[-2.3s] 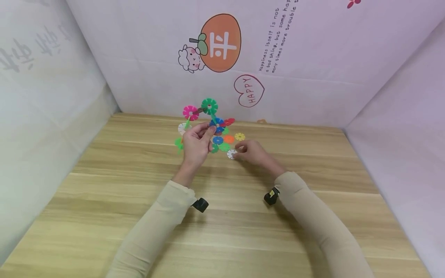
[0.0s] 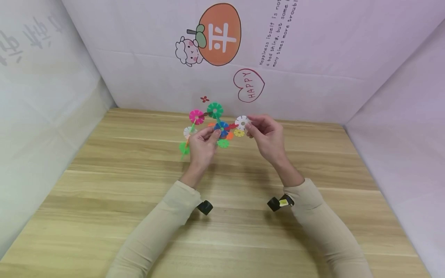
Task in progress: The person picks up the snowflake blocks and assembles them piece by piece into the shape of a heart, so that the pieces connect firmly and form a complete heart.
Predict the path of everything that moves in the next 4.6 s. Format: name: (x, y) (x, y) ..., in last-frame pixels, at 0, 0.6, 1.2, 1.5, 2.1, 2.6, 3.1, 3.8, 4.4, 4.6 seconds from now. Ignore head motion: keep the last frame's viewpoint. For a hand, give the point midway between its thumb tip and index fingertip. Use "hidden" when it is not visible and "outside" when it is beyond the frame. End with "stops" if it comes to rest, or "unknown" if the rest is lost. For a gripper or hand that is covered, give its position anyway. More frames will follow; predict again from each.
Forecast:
multicolored snowflake block chain: (206, 117) (207, 117) (212, 118) (207, 146) (212, 158) (206, 166) (204, 167) (207, 170) (210, 173) (210, 173)
white snowflake block: (242, 123) (239, 126) (245, 117) (236, 123) (228, 128) (220, 132) (217, 134) (222, 136) (229, 141) (229, 142)
yellow snowflake block: (239, 133) (239, 133) (239, 133) (239, 133) (239, 133) (239, 133) (243, 132) (241, 137) (244, 142) (244, 143)
left hand: (224, 130) (224, 129) (233, 143) (227, 119) (230, 130) (222, 134) (220, 137) (224, 138) (230, 143) (230, 143)
right hand: (252, 123) (248, 124) (253, 114) (244, 118) (238, 119) (248, 129) (248, 134) (245, 142) (248, 146) (247, 146)

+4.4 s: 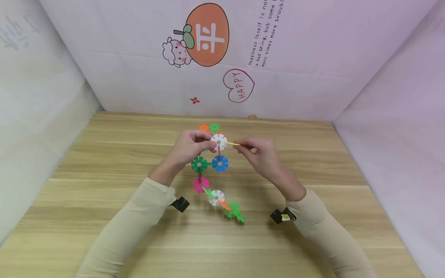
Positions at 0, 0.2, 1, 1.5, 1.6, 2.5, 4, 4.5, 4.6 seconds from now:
multicolored snowflake block chain: (201, 175) (201, 175) (197, 179) (189, 171) (185, 171) (177, 171) (186, 167) stops
white snowflake block: (219, 142) (219, 143) (217, 146) (209, 138) (204, 138) (194, 137) (206, 135) stops
yellow snowflake block: (234, 144) (233, 144) (228, 147) (222, 141) (217, 139) (205, 137) (218, 137) stops
light green snowflake block: (215, 145) (215, 145) (215, 145) (215, 145) (215, 145) (214, 143) (231, 137) stops
left hand: (221, 144) (221, 144) (218, 147) (211, 140) (206, 139) (196, 137) (208, 136) stops
right hand: (239, 146) (238, 146) (233, 148) (227, 142) (227, 141) (218, 142) (237, 134) stops

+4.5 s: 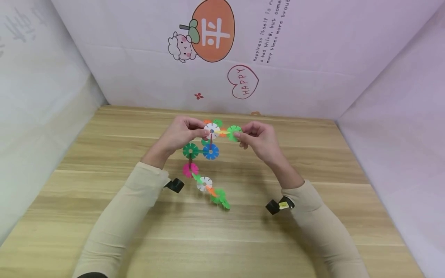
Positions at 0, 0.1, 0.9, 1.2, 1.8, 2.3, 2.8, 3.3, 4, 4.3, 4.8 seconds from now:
multicolored snowflake block chain: (191, 161) (191, 161) (188, 147) (188, 143) (206, 119) (221, 101) (229, 98) (230, 104) (227, 111) stops
white snowflake block: (212, 131) (212, 131) (218, 127) (222, 130) (231, 124) (253, 110) (260, 108) (262, 112) (259, 117) stops
yellow snowflake block: (223, 132) (223, 131) (227, 134) (229, 137) (237, 134) (256, 122) (263, 120) (266, 123) (263, 127) stops
light green snowflake block: (234, 134) (234, 133) (235, 137) (236, 143) (243, 141) (260, 131) (266, 128) (269, 131) (267, 133) stops
dark green snowflake block: hidden hidden hidden hidden hidden (200, 134) (200, 134) (200, 134) (200, 134) (199, 133) (192, 125)
left hand: (214, 132) (213, 133) (220, 128) (225, 129) (229, 117) (189, 109) (186, 139) (193, 133) (199, 132) (203, 132) (194, 128)
right hand: (242, 134) (242, 134) (243, 139) (244, 145) (250, 143) (266, 133) (272, 131) (275, 133) (273, 136) stops

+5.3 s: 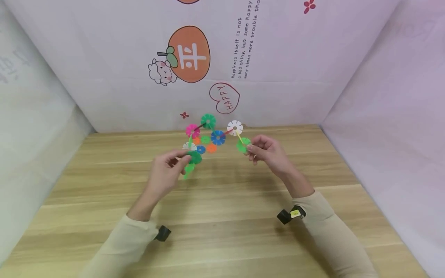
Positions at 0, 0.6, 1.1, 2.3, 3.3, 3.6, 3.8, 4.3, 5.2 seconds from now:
multicolored snowflake block chain: (205, 125) (200, 119) (199, 119) (198, 115) (214, 118) (216, 120) (216, 120) (216, 120) (207, 114)
white snowflake block: (234, 128) (228, 125) (226, 124) (225, 123) (243, 121) (244, 122) (245, 122) (244, 123) (236, 120)
yellow snowflake block: (240, 138) (232, 135) (230, 135) (229, 133) (248, 130) (249, 131) (250, 131) (249, 131) (240, 129)
light green snowflake block: (243, 145) (236, 144) (233, 143) (231, 141) (252, 138) (254, 138) (253, 139) (253, 139) (243, 137)
dark green snowflake block: (194, 158) (228, 154) (227, 153) (226, 150) (248, 147) (250, 148) (250, 148) (250, 147) (239, 147)
dark green snowflake block: (196, 160) (196, 160) (196, 160) (196, 160) (195, 157) (195, 157) (195, 156) (187, 159) (220, 165)
left hand: (195, 156) (229, 157) (230, 158) (229, 158) (191, 155) (196, 154) (195, 156) (187, 156) (221, 166)
right hand: (252, 148) (244, 146) (241, 146) (240, 143) (259, 139) (261, 140) (261, 140) (261, 140) (251, 138)

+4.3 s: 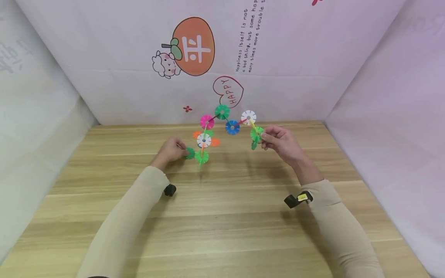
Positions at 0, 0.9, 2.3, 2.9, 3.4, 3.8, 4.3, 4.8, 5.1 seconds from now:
multicolored snowflake block chain: (220, 115) (211, 109) (207, 107) (203, 111) (206, 111) (217, 107) (227, 106) (228, 109) (227, 110)
white snowflake block: (248, 118) (240, 115) (235, 116) (230, 116) (232, 117) (243, 112) (254, 111) stops
yellow snowflake block: (253, 127) (244, 125) (238, 126) (234, 126) (236, 127) (248, 123) (259, 120) stops
light green snowflake block: (257, 134) (247, 132) (240, 135) (239, 134) (240, 135) (251, 130) (262, 128) stops
dark green snowflake block: (254, 143) (243, 142) (237, 142) (236, 142) (236, 143) (246, 140) (258, 138) stops
dark green snowflake block: (190, 153) (224, 160) (232, 151) (231, 151) (231, 152) (242, 148) (253, 146) stops
left hand: (191, 151) (225, 161) (234, 153) (234, 154) (234, 154) (202, 148) (195, 137) (206, 142) (207, 142)
right hand: (265, 135) (255, 134) (248, 137) (246, 142) (240, 151) (252, 147) (263, 146) stops

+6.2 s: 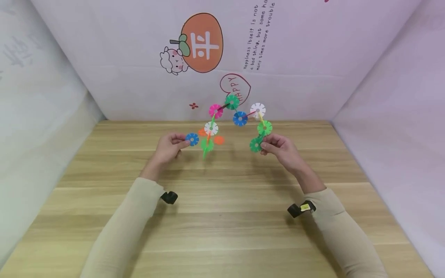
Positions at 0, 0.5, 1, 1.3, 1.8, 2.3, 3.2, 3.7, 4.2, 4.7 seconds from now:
multicolored snowflake block chain: (230, 105) (228, 101) (224, 100) (222, 100) (218, 104) (225, 99) (237, 100) (237, 104) (234, 107) (234, 107)
white snowflake block: (258, 110) (255, 108) (251, 108) (250, 108) (246, 111) (251, 110) (266, 104) (266, 107) (263, 109) (263, 109)
yellow snowflake block: (261, 120) (258, 118) (255, 118) (253, 118) (250, 121) (253, 121) (270, 113) (272, 116) (268, 117) (268, 118)
light green snowflake block: (265, 127) (261, 125) (258, 127) (256, 126) (253, 129) (255, 129) (274, 122) (276, 124) stops
dark green snowflake block: (260, 137) (256, 135) (253, 136) (251, 136) (248, 138) (249, 138) (269, 131) (272, 134) stops
dark green snowflake block: (256, 145) (251, 143) (247, 143) (246, 143) (243, 146) (243, 145) (265, 139) (268, 142) stops
blue snowflake block: (192, 140) (222, 156) (239, 156) (241, 155) (240, 156) (240, 155) (262, 149) (267, 151) stops
left hand: (193, 140) (222, 157) (240, 158) (244, 157) (242, 157) (241, 154) (207, 160) (203, 132) (208, 132) (207, 134)
right hand: (266, 145) (260, 143) (257, 144) (255, 144) (254, 146) (254, 145) (274, 138) (276, 141) stops

